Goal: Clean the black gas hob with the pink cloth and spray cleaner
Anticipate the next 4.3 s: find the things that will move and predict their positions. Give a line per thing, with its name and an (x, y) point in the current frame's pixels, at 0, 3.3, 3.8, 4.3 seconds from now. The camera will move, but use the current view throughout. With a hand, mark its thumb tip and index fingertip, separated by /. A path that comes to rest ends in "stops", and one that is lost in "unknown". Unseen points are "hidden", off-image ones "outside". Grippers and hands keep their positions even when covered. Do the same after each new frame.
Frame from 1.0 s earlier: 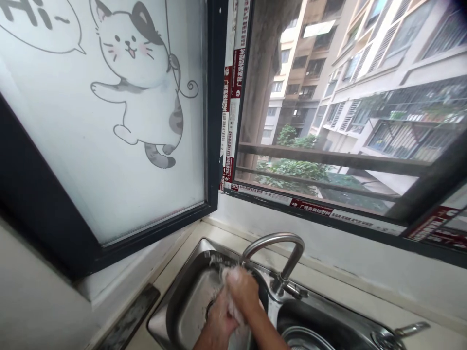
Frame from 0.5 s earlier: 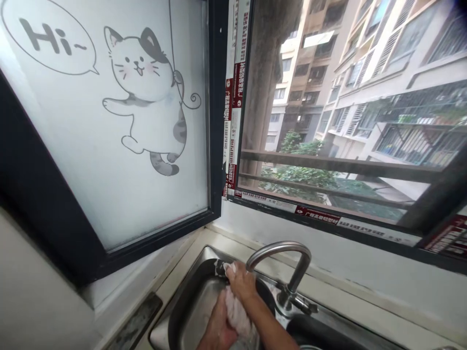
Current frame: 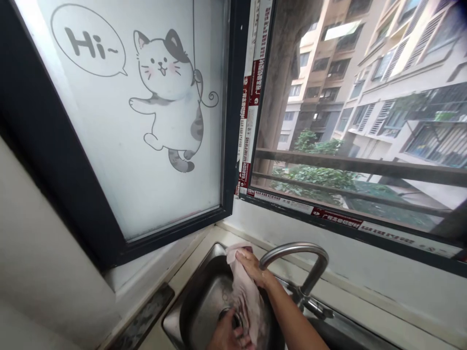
pink cloth: (247, 294) (269, 284) (273, 287) (261, 300)
left hand: (230, 304)/(237, 312) (271, 269)/(272, 273) (284, 303)/(274, 291) (252, 284)/(278, 302)
right hand: (234, 250)/(234, 245) (276, 257)/(267, 262) (282, 267)/(280, 270) (273, 268)/(249, 265)

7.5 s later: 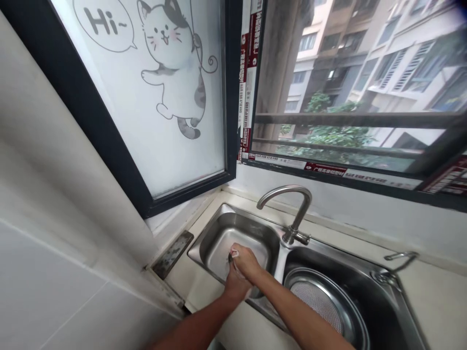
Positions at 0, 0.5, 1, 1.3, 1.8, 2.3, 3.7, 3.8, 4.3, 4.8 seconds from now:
pink cloth: (234, 256) (246, 291) outside outside hidden hidden hidden hidden hidden hidden
right hand: (233, 255)/(234, 258) (244, 283)/(257, 274) outside/(244, 338) outside unknown

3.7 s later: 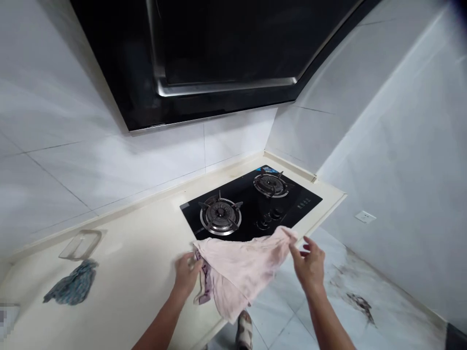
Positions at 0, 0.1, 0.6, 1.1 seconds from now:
pink cloth: (239, 269) (237, 267) (242, 261) (223, 286)
left hand: (201, 258)/(196, 253) (204, 259)/(198, 251) (234, 249)/(225, 235) (217, 289)/(220, 284)

